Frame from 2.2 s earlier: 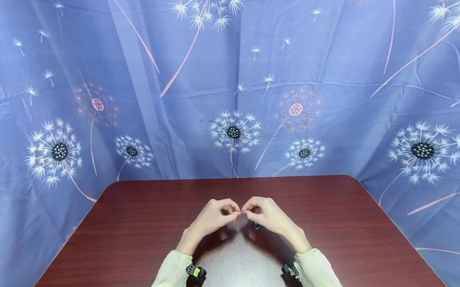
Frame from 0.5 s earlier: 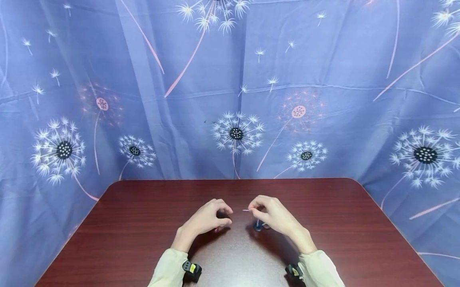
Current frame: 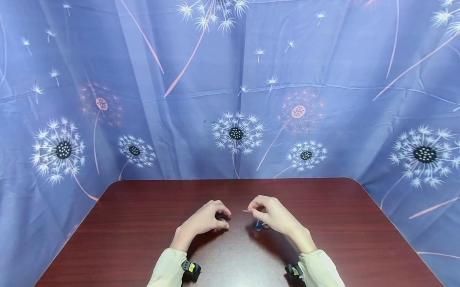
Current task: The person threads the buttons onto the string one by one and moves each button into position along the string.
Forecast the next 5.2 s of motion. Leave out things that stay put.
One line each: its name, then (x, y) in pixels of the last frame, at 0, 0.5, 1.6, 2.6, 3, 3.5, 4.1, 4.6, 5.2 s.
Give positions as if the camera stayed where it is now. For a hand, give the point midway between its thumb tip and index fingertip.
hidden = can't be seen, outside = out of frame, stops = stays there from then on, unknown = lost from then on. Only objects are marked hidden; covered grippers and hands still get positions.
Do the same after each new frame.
pale pink button: hidden (222, 222) (223, 220) (231, 211) (235, 208) (237, 208) (240, 209) stops
left hand: (232, 222) (229, 226) (228, 221) (235, 212) (239, 210) (242, 208) (245, 210) stops

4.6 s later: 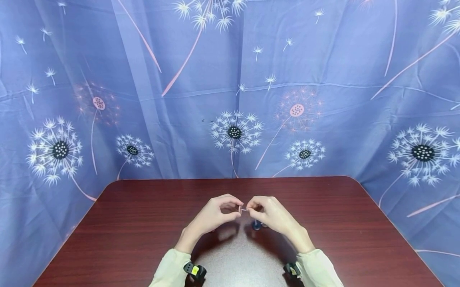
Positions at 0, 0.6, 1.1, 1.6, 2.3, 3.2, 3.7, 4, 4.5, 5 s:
right hand: (251, 211) (249, 212) (248, 212) stops

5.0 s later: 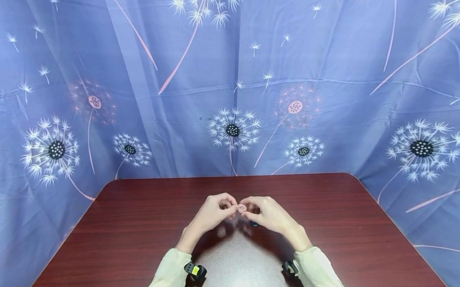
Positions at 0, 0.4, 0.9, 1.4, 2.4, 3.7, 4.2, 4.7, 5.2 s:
thin pink string: (238, 206) (239, 208) (240, 212) (242, 215) (241, 214) (240, 208) stops
pale pink button: (242, 209) (243, 213) (245, 221) (247, 226) stops
left hand: (240, 208) (240, 208) (240, 207) (242, 209) (241, 209) (241, 208) (238, 206) (231, 205) (222, 205)
right hand: (243, 210) (243, 213) (247, 221) (249, 226) (248, 214) (241, 210) stops

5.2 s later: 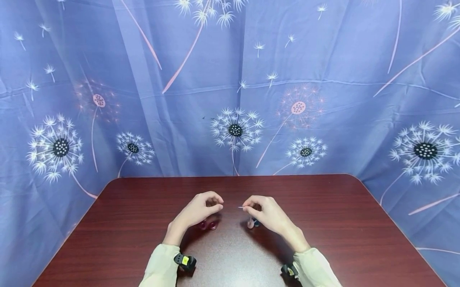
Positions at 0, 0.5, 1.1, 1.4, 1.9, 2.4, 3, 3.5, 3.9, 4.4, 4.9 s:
magenta button: hidden (205, 219) (204, 217) (204, 217) (204, 216) (205, 210) (209, 206) (215, 204) (221, 204) (229, 205) (234, 207)
left hand: (224, 205) (215, 210) (208, 217) (206, 219) (208, 218) (208, 212) (213, 209) (218, 207) (225, 206) (232, 207) (237, 209)

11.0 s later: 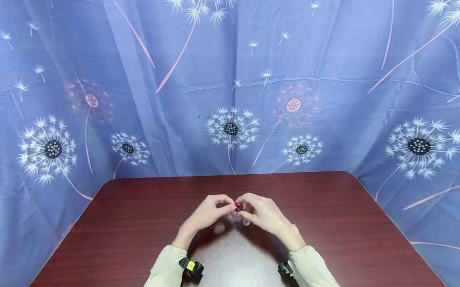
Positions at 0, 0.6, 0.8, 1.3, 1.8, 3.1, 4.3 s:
thin pink string: hidden hidden hidden (235, 207) (236, 214) (237, 216) (238, 211)
magenta button: (238, 206) (238, 207) (238, 207) (239, 211) (240, 221) (242, 226) (242, 226)
right hand: (240, 209) (240, 208) (240, 207) (240, 212) (242, 223) (241, 212) (239, 210)

